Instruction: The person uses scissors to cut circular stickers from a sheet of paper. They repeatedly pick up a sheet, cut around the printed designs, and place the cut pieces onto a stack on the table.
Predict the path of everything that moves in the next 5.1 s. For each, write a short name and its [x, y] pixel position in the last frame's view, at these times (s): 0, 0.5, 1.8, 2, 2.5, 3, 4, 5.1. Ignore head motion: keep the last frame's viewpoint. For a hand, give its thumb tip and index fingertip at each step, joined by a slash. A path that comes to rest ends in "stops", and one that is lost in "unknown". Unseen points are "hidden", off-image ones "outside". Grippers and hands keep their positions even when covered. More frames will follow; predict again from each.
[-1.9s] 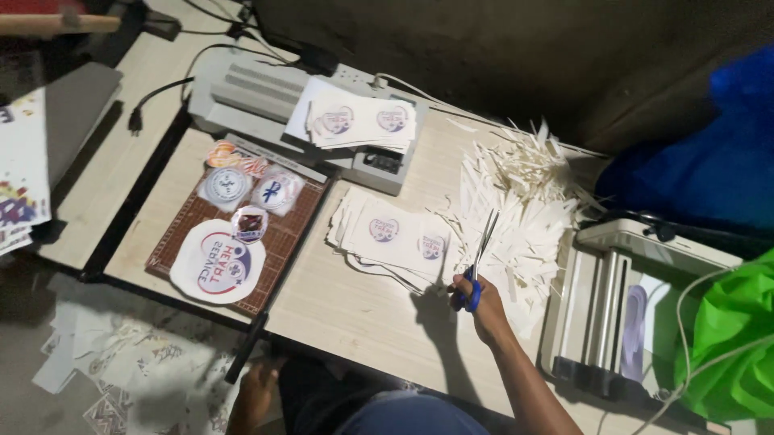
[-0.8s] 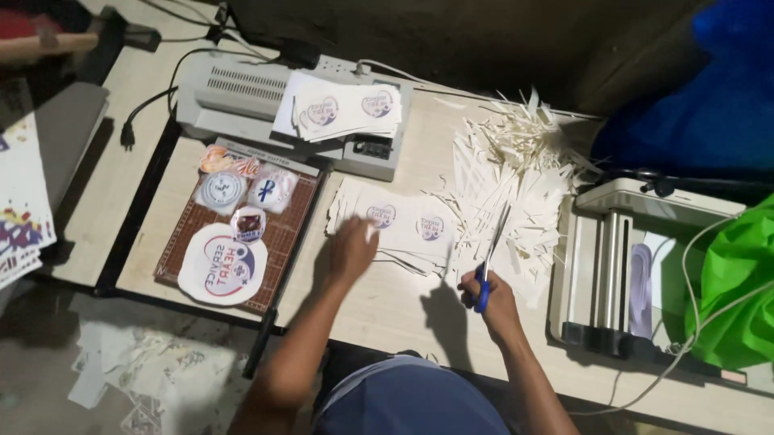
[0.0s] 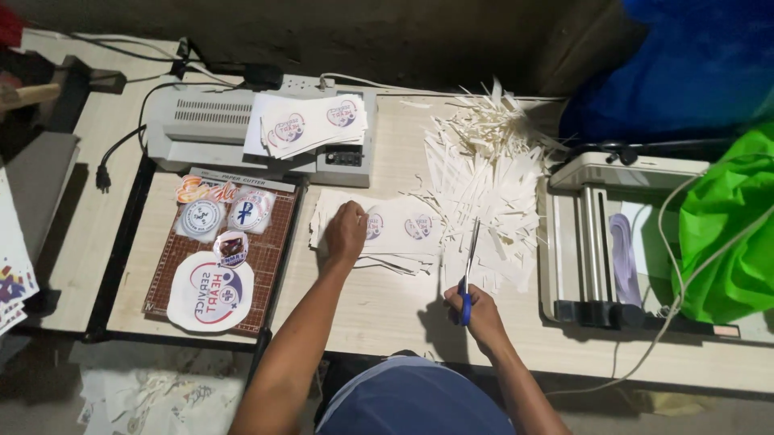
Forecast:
blue-handled scissors: [467, 284] [513, 266] [433, 268] [422, 263] [430, 259] [436, 258] [507, 227] [469, 219]
white paper sheet with two heart logos: [394, 225] [439, 213] [364, 198] [364, 199] [369, 199] [378, 195] [430, 217] [393, 219]
left hand: [366, 217]/[358, 214] [429, 199]/[425, 194] [405, 202]/[405, 191] [407, 202]/[406, 192] [415, 200]/[412, 189] [424, 202]/[423, 191] [448, 262]/[464, 237] [431, 235]/[428, 223]
right hand: [447, 294]/[447, 298] [491, 274]/[486, 275] [411, 280]/[414, 277] [401, 284]/[407, 283] [409, 276]/[413, 280] [416, 273]/[420, 279] [483, 238]/[475, 235] [441, 232]/[450, 231]

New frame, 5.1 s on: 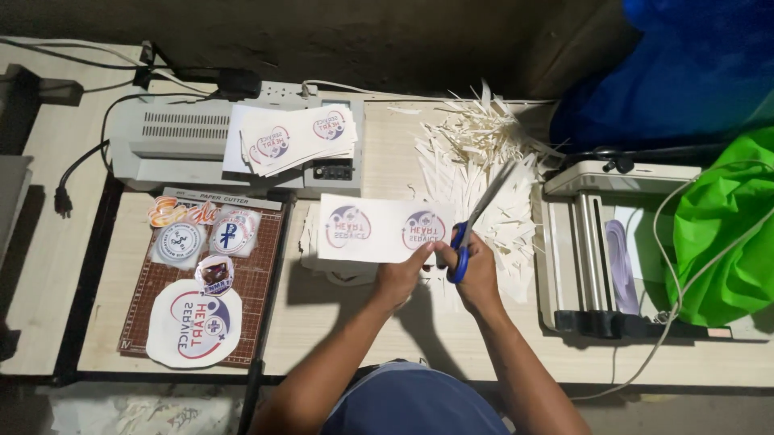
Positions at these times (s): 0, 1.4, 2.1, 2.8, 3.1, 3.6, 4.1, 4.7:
blue-handled scissors: [468, 230] [438, 276] [464, 262] [485, 237] [453, 262] [432, 273] [434, 270] [441, 256]
white paper sheet with two heart logos: [387, 228] [377, 202] [412, 212] [441, 201] [419, 179] [406, 165] [408, 164] [420, 182]
left hand: [430, 247]/[425, 234] [425, 215]/[421, 203] [454, 233]/[449, 227] [438, 251]/[436, 238] [418, 227]/[412, 221] [411, 216]/[405, 204] [412, 216]/[407, 203] [421, 234]/[416, 220]
right hand: [440, 244]/[448, 243] [418, 291]/[424, 298] [440, 273]/[445, 285] [455, 252]/[460, 252] [435, 279]/[434, 274] [413, 294]/[417, 292] [415, 287]/[421, 295] [421, 273]/[426, 278]

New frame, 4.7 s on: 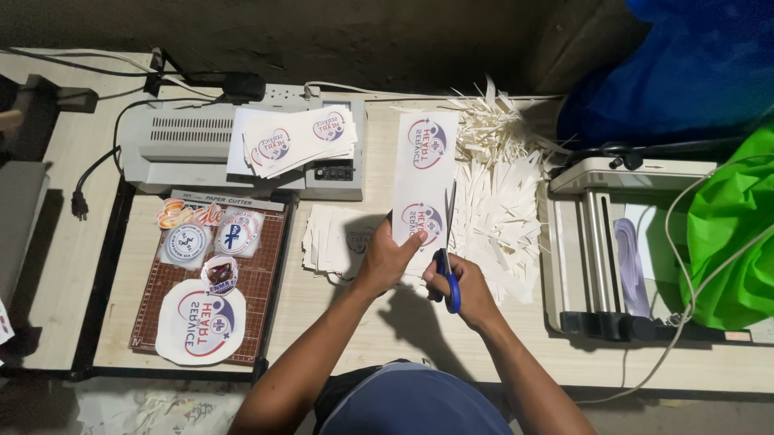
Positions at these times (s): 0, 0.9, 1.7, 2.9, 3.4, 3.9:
blue-handled scissors: [446, 256] [457, 245] [459, 247] [510, 219] [500, 227] [438, 273]
white paper sheet with two heart logos: [424, 181] [431, 194] [432, 200] [428, 223] [427, 201] [389, 167]
left hand: [425, 233]/[421, 219] [426, 245]/[423, 233] [430, 250]/[427, 236] [379, 212]/[380, 199] [378, 185]/[386, 166] [404, 214]/[400, 204]
right hand: [426, 273]/[431, 278] [429, 257]/[430, 261] [432, 248]/[434, 254] [478, 244]/[485, 241] [463, 247]/[468, 237] [421, 291]/[421, 284]

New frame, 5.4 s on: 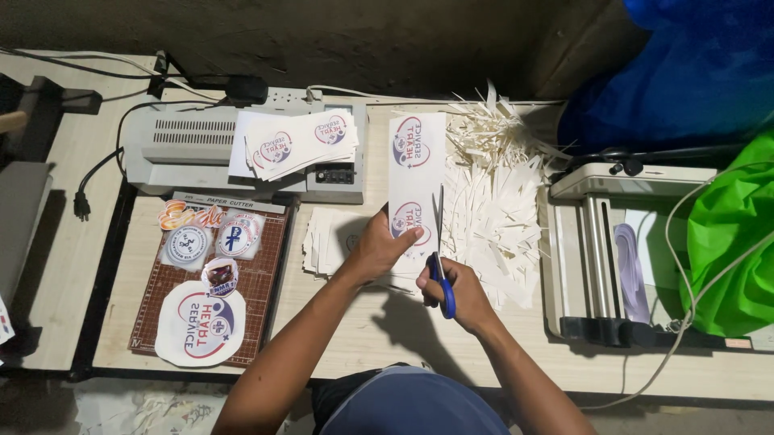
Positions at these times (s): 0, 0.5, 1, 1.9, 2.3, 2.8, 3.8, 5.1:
blue-handled scissors: [438, 262] [438, 264] [451, 252] [469, 243] [473, 244] [467, 265] [478, 256] [452, 280]
white paper sheet with two heart logos: [415, 181] [416, 182] [427, 198] [444, 219] [449, 221] [422, 245] [298, 148] [297, 145]
left hand: [422, 230]/[413, 212] [424, 232]/[414, 212] [429, 249]/[425, 230] [441, 269]/[438, 246] [447, 268]/[445, 250] [412, 225]/[413, 225] [264, 170]/[266, 167] [357, 247]/[338, 229]
right hand: [418, 280]/[424, 285] [417, 276]/[427, 287] [425, 262]/[425, 266] [446, 247]/[439, 247] [450, 250]/[449, 249] [449, 288]/[451, 284] [460, 268]/[458, 271] [433, 292]/[436, 298]

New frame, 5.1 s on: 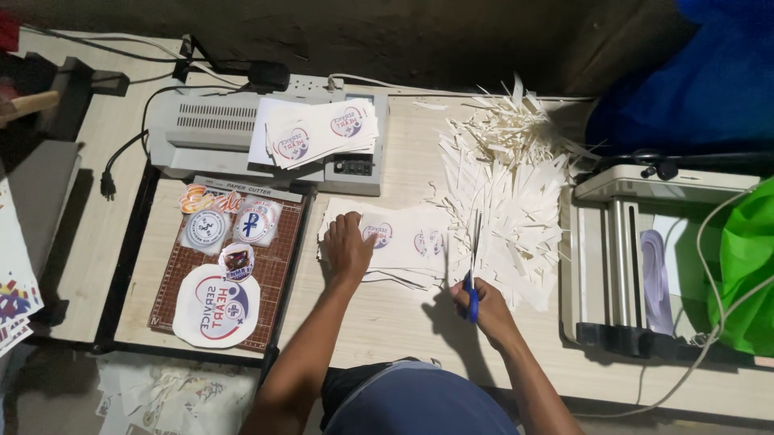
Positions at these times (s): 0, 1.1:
left hand: [376, 238]/[358, 219] [356, 225]/[350, 221]

